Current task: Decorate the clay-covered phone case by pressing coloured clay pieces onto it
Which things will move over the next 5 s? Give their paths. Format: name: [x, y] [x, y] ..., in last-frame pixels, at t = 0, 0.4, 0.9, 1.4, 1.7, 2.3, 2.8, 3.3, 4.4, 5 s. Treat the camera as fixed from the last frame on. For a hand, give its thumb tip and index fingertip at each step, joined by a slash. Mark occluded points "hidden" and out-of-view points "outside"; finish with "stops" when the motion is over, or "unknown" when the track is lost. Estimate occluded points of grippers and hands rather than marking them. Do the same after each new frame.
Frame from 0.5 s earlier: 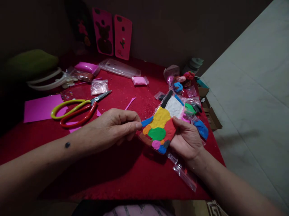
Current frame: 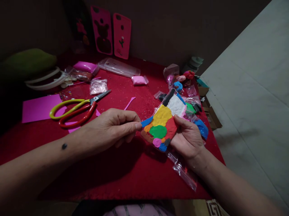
clay-covered phone case: [164, 121] [164, 119] [157, 122] [158, 129] [148, 113] [146, 110] [146, 109] [157, 120] [167, 168] [166, 168]
blue plastic sculpting tool: [146, 122] [141, 113] [129, 116] hidden hidden hidden hidden hidden hidden [130, 113]
left hand: [145, 125]/[135, 137] [141, 118]/[134, 129] [136, 110]/[134, 109] [150, 121]/[153, 124] [138, 104]/[151, 106] [135, 104]/[148, 103] [134, 103]/[145, 104] [144, 114]/[146, 117] [145, 131]/[148, 131] [147, 133]/[152, 138]
right hand: [171, 115]/[162, 110] [172, 114]/[166, 109] [170, 118]/[165, 113] [170, 121]/[157, 115] [170, 130]/[156, 119] [155, 141]/[154, 134] [166, 135]/[160, 132] [176, 119]/[172, 117] [174, 148]/[176, 152] [170, 143]/[172, 148]

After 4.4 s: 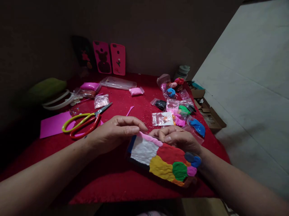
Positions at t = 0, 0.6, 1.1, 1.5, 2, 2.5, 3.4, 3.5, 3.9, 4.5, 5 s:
clay-covered phone case: [163, 160] [162, 161] [162, 161] [160, 161] [160, 161] [159, 161] [158, 171] stops
left hand: [142, 131]/[145, 131] [143, 132]/[148, 136] [146, 138]/[154, 141] [148, 142]/[157, 143] [149, 145]/[161, 143] [146, 130]/[147, 140] [152, 152]/[142, 160] [152, 151]/[142, 159] [151, 151]/[145, 159] [148, 152]/[148, 156] [148, 152]/[149, 153]
right hand: [167, 142]/[170, 146] [164, 139]/[167, 143] [163, 140]/[166, 144] [157, 141]/[158, 145] [156, 150]/[155, 152] [156, 140]/[161, 146] [155, 152]/[160, 153] [155, 152]/[162, 153] stops

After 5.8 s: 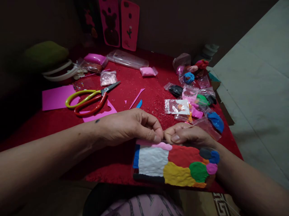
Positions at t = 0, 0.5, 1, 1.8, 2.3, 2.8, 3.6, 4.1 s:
clay-covered phone case: [175, 164] [176, 161] [176, 161] [177, 162] [177, 163] [176, 166] [173, 121] [168, 138]
left hand: [164, 144]/[160, 142] [156, 135]/[155, 136] [157, 133]/[158, 132] [156, 137]/[159, 133] [160, 135]/[159, 138] [165, 142]/[158, 145] [165, 108]/[156, 112] [183, 108]/[172, 115]
right hand: [173, 143]/[180, 145] [179, 139]/[185, 145] [181, 139]/[186, 147] [180, 139]/[185, 146] [179, 140]/[182, 146] [175, 143]/[181, 146] [211, 91]/[196, 99] [196, 110]/[185, 112]

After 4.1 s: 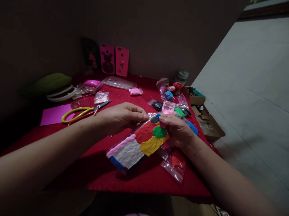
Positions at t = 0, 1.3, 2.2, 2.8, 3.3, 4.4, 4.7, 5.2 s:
clay-covered phone case: [140, 142] [137, 143] [136, 144] [133, 153] [133, 156] [135, 147] [151, 151] [150, 154]
left hand: [151, 118]/[145, 124] [142, 127]/[142, 130] [142, 130]/[141, 132] [148, 125]/[144, 131] [147, 123]/[145, 127] [144, 116]/[141, 120] [143, 115]/[144, 123] [145, 124]/[141, 130]
right hand: [158, 119]/[153, 121] [153, 121]/[153, 121] [152, 121]/[152, 122] [149, 126]/[149, 126] [147, 129]/[147, 130] [149, 125]/[146, 124] [151, 126]/[150, 124] [151, 127]/[148, 126]

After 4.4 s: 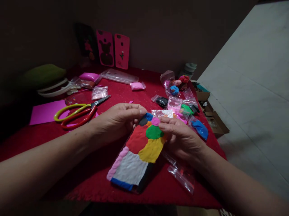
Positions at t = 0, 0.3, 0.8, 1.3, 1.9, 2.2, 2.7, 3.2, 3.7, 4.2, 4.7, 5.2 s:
clay-covered phone case: [138, 152] [159, 159] [158, 162] [157, 166] [154, 163] [153, 166] [154, 166] [153, 166] [153, 167] [152, 167] [153, 168] [153, 165]
left hand: [148, 114]/[145, 119] [148, 113]/[150, 123] [150, 123]/[145, 131] [154, 126]/[145, 134] [150, 122]/[146, 129] [153, 125]/[147, 130] [152, 127]/[146, 133] [153, 126]/[146, 132] [154, 123]/[145, 131] [154, 126]/[145, 132] [151, 130]/[146, 133] [152, 125]/[146, 131]
right hand: [156, 126]/[152, 124] [158, 127]/[156, 124] [158, 129]/[154, 127] [153, 133]/[150, 129] [154, 130]/[147, 125] [151, 133]/[145, 129] [151, 134]/[148, 133] [150, 134]/[149, 134] [150, 134]/[144, 131] [149, 134]/[146, 134] [150, 133]/[147, 132] [151, 130]/[148, 129]

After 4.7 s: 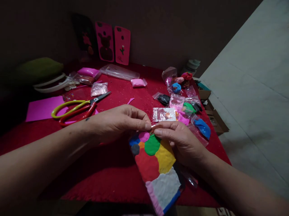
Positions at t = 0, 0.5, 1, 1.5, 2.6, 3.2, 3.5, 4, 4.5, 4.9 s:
right hand: [153, 133]/[150, 132] [153, 130]/[150, 128] [152, 127]/[156, 135] [153, 130]/[155, 135] [153, 129]/[154, 132] [155, 130]/[154, 132] [162, 127]/[157, 129] [156, 129]/[155, 133] [156, 128]/[154, 131] [155, 129]/[156, 132]

